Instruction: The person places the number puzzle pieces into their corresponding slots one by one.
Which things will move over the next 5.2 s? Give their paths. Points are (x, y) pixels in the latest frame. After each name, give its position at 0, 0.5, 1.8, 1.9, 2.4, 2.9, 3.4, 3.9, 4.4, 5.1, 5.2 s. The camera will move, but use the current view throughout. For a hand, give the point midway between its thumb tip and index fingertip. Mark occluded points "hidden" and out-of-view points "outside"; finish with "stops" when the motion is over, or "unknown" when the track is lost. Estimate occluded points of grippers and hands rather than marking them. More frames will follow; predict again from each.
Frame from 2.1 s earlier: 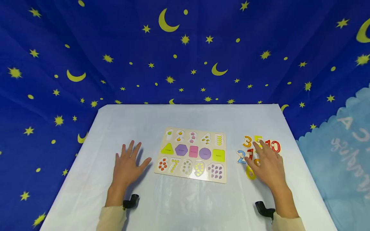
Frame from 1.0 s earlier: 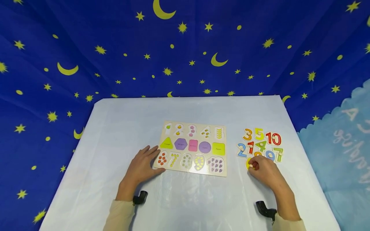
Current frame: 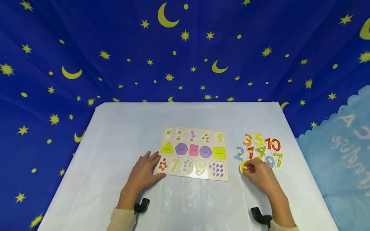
yellow number 6 puzzle piece: (244, 167) (239, 166) (215, 164) (213, 163) (201, 165) (193, 165) (188, 165) (179, 165) (173, 165) (167, 164) (165, 163)
right hand: (244, 169) (239, 168) (216, 166) (213, 165) (201, 166) (194, 166) (189, 165) (180, 166) (175, 166) (168, 164) (166, 164)

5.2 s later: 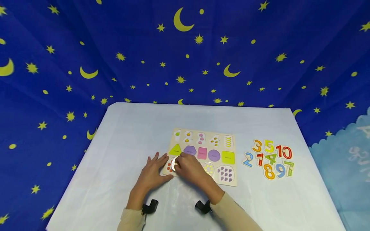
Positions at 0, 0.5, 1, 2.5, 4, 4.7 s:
yellow number 6 puzzle piece: (174, 164) (166, 166) (169, 168) (169, 166) (172, 164) (172, 164)
right hand: (175, 165) (169, 168) (170, 168) (169, 165) (174, 163) (185, 159)

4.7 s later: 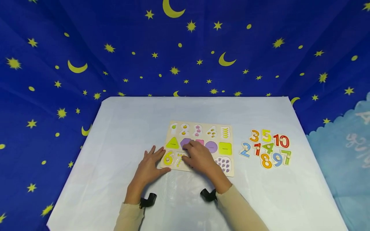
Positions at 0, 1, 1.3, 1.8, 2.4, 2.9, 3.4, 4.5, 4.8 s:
blue number 2 puzzle piece: (245, 150) (245, 150) (245, 150) (245, 150) (245, 150) hidden hidden (242, 148) (237, 146)
right hand: (182, 153) (199, 150) (204, 150) (211, 150) (220, 148) (231, 146) (243, 148) (242, 148) (237, 146)

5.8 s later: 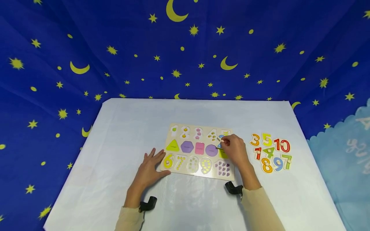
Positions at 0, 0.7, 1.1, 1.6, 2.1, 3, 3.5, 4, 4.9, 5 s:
blue number 2 puzzle piece: (221, 142) (212, 137) (207, 136) (199, 135) (194, 135) (187, 135) (184, 134) stops
right hand: (221, 141) (213, 136) (208, 136) (200, 135) (195, 135) (189, 135) (186, 135) (184, 133) stops

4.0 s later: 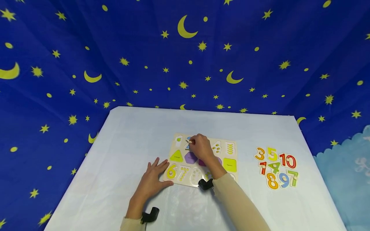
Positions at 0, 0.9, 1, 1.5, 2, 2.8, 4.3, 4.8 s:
right hand: (189, 142) (189, 142) (189, 142) (190, 143) (196, 143) (205, 143) (229, 145) (236, 147)

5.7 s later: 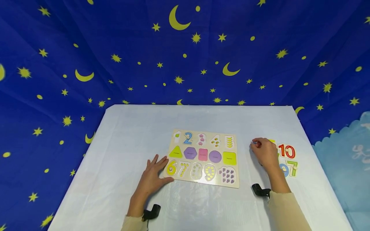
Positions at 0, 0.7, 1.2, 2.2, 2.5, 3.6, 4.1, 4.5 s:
orange number 3 puzzle piece: hidden (258, 146) (259, 145) (249, 143) (244, 142) (227, 141) (220, 141) (215, 140)
right hand: (252, 143) (259, 144) (259, 144) (250, 142) (246, 140) (228, 139) (221, 139) (216, 139)

